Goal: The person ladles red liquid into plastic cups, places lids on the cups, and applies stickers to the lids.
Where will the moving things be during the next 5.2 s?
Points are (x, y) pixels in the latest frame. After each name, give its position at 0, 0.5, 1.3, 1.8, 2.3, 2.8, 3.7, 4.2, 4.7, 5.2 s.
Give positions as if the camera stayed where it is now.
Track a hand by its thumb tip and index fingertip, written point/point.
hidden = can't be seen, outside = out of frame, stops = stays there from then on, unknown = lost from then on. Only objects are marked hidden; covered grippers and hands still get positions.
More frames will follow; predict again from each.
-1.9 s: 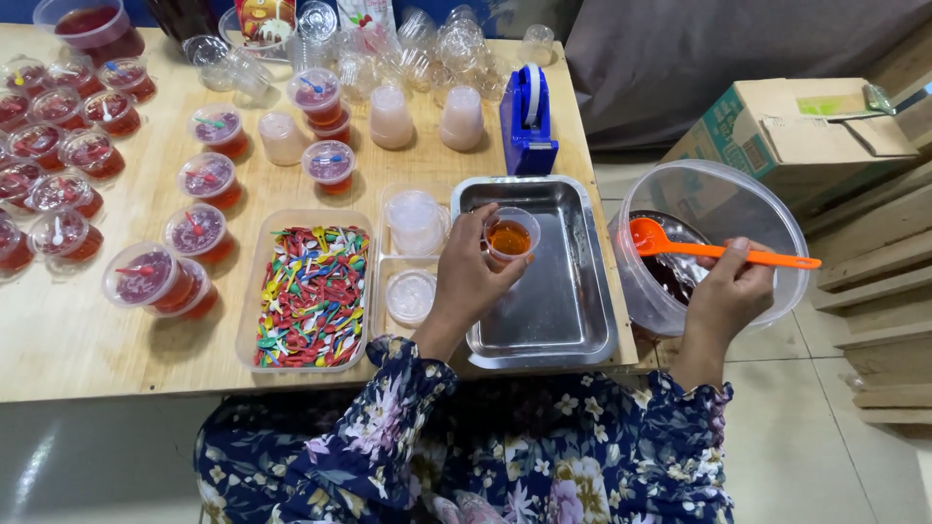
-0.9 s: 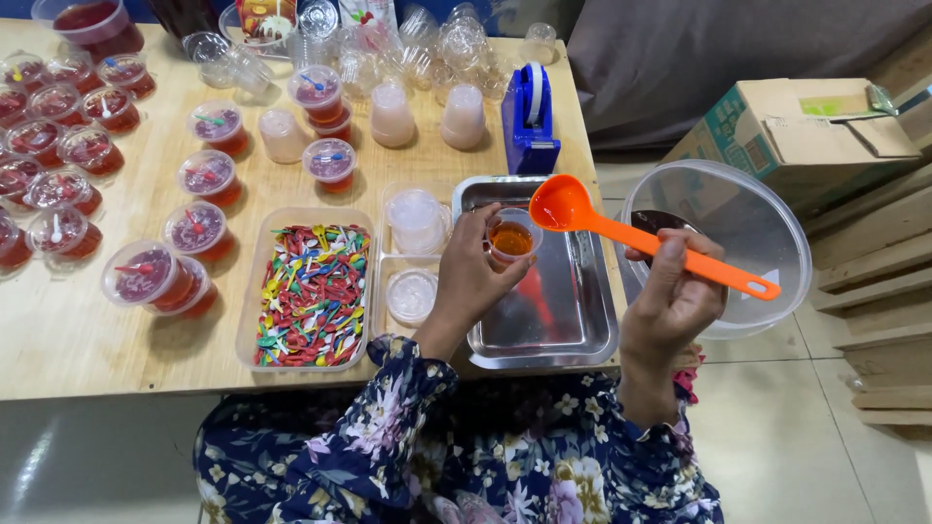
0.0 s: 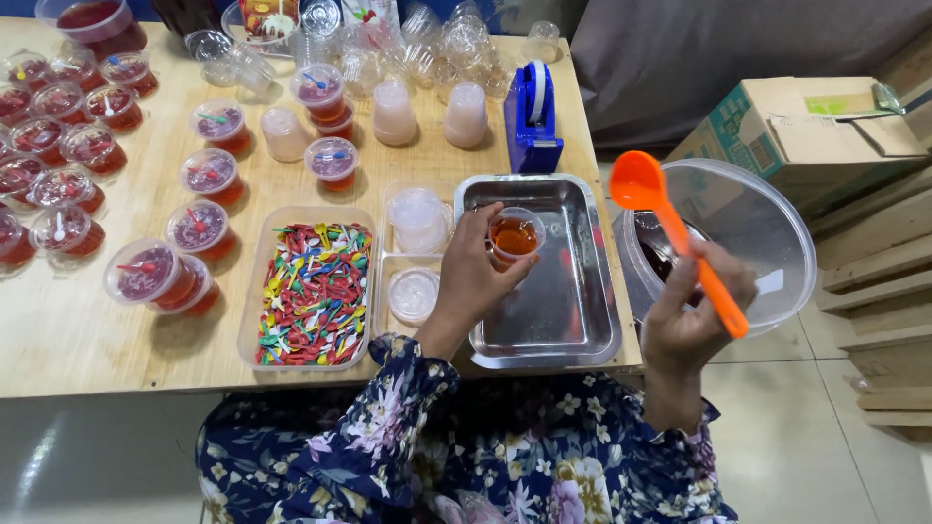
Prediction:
orange plastic ladle: (676, 236) (661, 260) (660, 260) (668, 253) (706, 256) (775, 256) (593, 255) (596, 260) (600, 266) (499, 284)
left hand: (534, 259)/(501, 204) (533, 261)/(502, 205) (534, 260)/(502, 206) (534, 260)/(502, 206) (534, 261)/(502, 206) (536, 263)/(505, 209) (536, 267)/(506, 219) (531, 264)/(503, 205) (500, 290)/(473, 220) (472, 357)/(467, 318)
right hand: (691, 262)/(693, 249) (660, 259)/(670, 281) (659, 257)/(666, 282) (677, 256)/(675, 255) (730, 251)/(707, 251) (834, 261)/(800, 257) (617, 260)/(606, 249) (612, 268)/(599, 256) (585, 284)/(585, 270) (611, 342)/(557, 286)

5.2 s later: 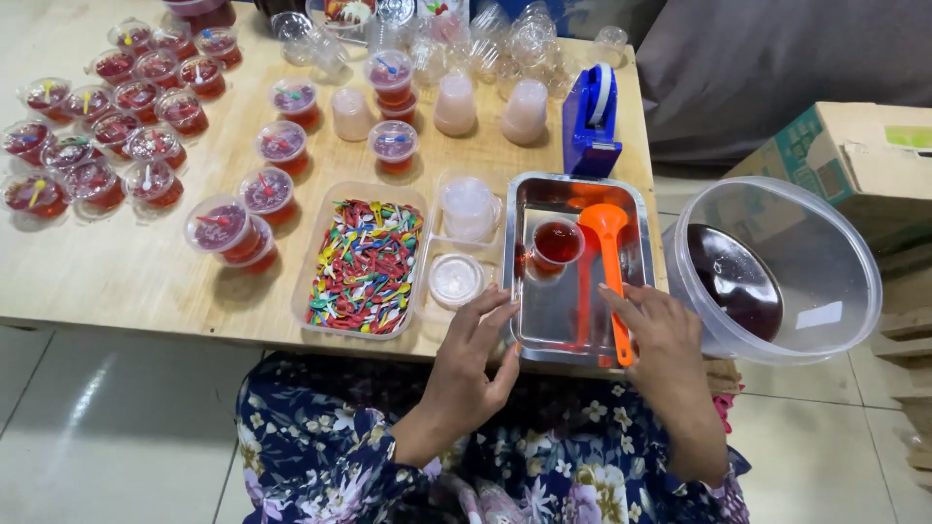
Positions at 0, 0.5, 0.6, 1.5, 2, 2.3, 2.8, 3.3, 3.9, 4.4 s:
clear round plastic lid: (456, 278) (456, 278) (456, 279) (538, 247) (568, 242) (563, 237) stops
left hand: (517, 345)/(518, 305) (426, 305)/(428, 267) (419, 285)/(424, 251) (459, 296)/(454, 228) (555, 229)/(547, 209) (545, 228)/(537, 215) (545, 225)/(544, 215) (547, 225)/(549, 214) (557, 228)/(551, 217) (561, 233)/(549, 216)
right hand: (653, 352)/(604, 290) (541, 299)/(513, 272) (499, 295)/(470, 269) (522, 255)/(526, 229) (582, 244)/(585, 227) (578, 239)/(574, 222) (570, 241)/(564, 232) (572, 242)/(570, 226) stops

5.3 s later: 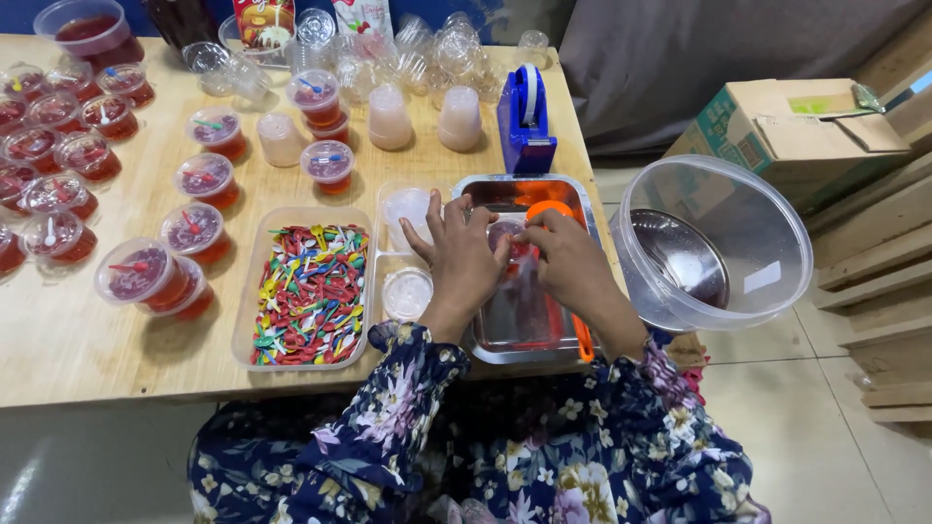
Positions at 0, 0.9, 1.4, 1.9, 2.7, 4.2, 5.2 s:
right hand: (545, 251)/(521, 247) (547, 262)/(522, 252) (545, 246)/(517, 235) (548, 262)/(519, 246) (539, 250)/(510, 230) (537, 269)/(513, 242) (509, 261)/(514, 245)

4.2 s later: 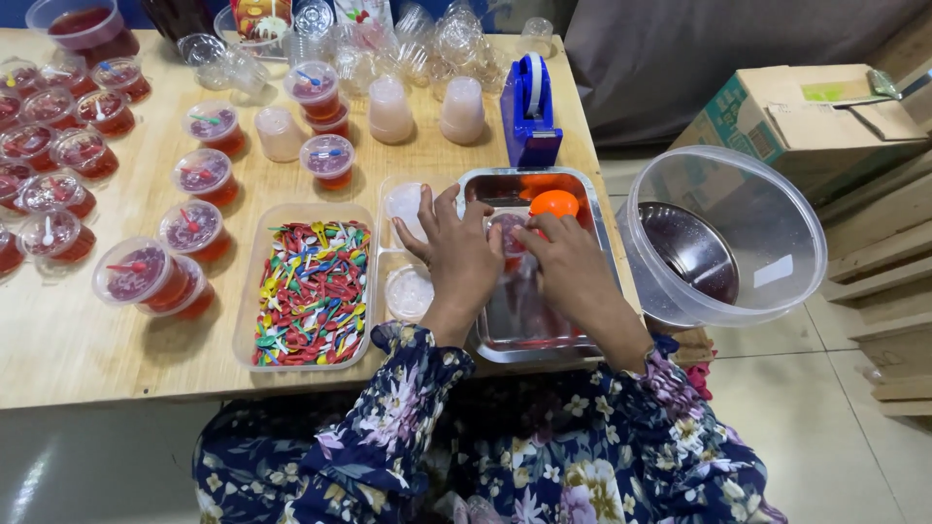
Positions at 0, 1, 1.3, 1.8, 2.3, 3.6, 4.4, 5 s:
left hand: (494, 229)/(489, 217) (495, 231)/(492, 219) (493, 230)/(487, 219) (496, 226)/(490, 227) (498, 233)/(487, 221) (494, 222)/(474, 207) (299, 325)/(292, 306) (300, 326)/(295, 311)
right hand: (542, 264)/(518, 236) (514, 256)/(519, 240) (511, 257)/(521, 243) (510, 255)/(519, 241) (511, 257)/(515, 239) (535, 227)/(536, 208) (341, 314)/(333, 301) (315, 309)/(323, 313)

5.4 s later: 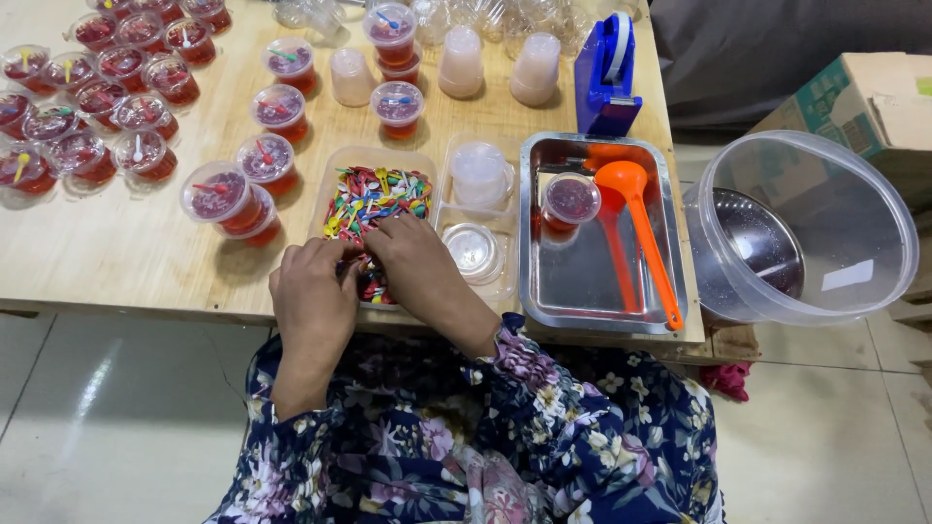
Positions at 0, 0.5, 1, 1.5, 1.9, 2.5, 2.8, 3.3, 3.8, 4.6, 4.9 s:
tiny red plastic spoon: hidden (390, 249) (579, 191) (569, 192) (583, 183) stops
strip of clear tape: hidden hidden hidden hidden hidden (614, 90) (620, 79) (613, 102) (605, 120) (569, 175) (565, 182)
left hand: (361, 269)/(358, 257) (387, 260)/(385, 255) (514, 257)/(513, 240) (530, 256)/(534, 240) (585, 149)/(588, 143) (607, 80)/(575, 88) (612, 78)/(603, 86) (600, 103)/(584, 105) (589, 120)/(572, 114) (549, 182)/(550, 179) (562, 206)/(570, 193)
right hand: (373, 251)/(372, 252) (402, 252)/(398, 247) (582, 196)/(583, 184) (579, 196)/(575, 185) (653, 124)/(649, 115) (621, 92)/(621, 95) (628, 81)/(629, 87) (607, 106)/(610, 111) (613, 125)/(608, 123) (577, 180)/(577, 178) (571, 183)/(570, 181)

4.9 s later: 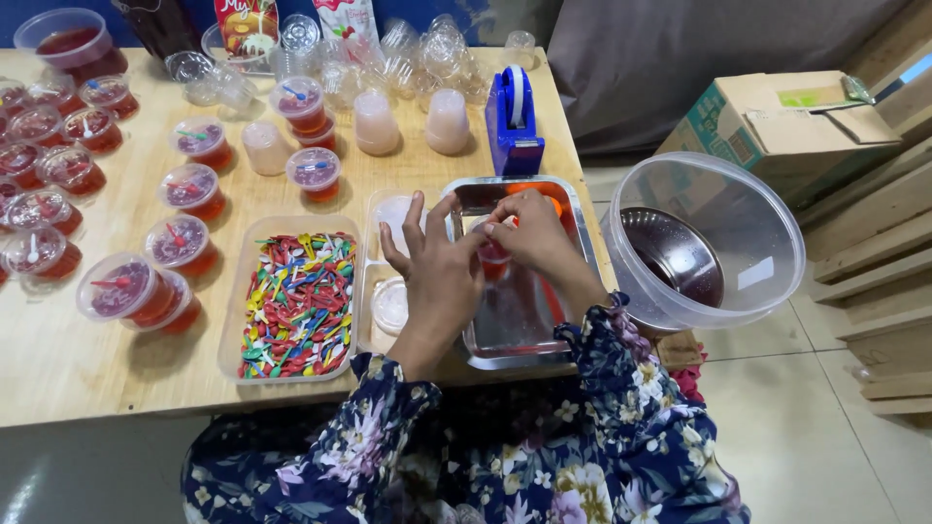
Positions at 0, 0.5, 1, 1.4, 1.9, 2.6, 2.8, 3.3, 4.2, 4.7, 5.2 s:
right hand: (490, 232)/(489, 230) (482, 231)/(485, 220) (488, 226)/(489, 221) (487, 243)/(485, 218) (510, 228)/(489, 219) (518, 230)/(486, 230) (511, 224)/(485, 219) (518, 228)/(487, 230) (505, 226)/(485, 224) (517, 225)/(498, 235) (515, 226)/(484, 222)

